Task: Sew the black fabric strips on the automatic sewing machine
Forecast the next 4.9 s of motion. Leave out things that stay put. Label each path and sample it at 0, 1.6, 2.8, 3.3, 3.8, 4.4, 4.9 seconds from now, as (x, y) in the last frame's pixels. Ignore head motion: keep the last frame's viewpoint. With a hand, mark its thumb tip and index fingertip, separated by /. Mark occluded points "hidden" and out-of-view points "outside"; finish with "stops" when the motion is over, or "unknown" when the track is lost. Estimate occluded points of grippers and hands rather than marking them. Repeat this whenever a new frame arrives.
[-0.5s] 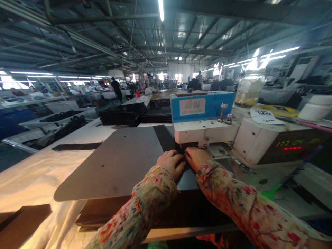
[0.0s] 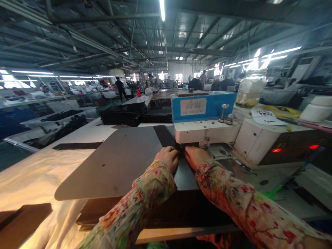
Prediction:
black fabric strip: (167, 140) (158, 138) hidden outside outside outside outside
left hand: (177, 157)/(180, 153) (165, 153)/(163, 152) unknown
right hand: (186, 153)/(187, 155) (195, 202)/(187, 202) unknown

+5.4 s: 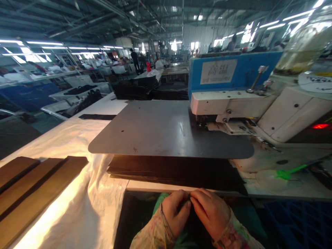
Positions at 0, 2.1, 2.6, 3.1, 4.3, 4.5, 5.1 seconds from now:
black fabric strip: (41, 197) (41, 197) outside (167, 177) (209, 158) (206, 158) (205, 158)
left hand: (189, 202)/(191, 203) (86, 180)/(87, 176) (59, 183)/(57, 184) (164, 197)/(171, 179) (196, 128)/(197, 129) stops

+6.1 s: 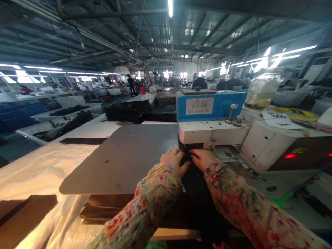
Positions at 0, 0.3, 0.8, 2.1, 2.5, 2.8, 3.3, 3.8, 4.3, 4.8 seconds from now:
black fabric strip: (199, 192) (200, 192) (197, 188) (195, 184) (194, 180) (194, 178) (193, 174) (193, 170) (192, 165) (187, 153)

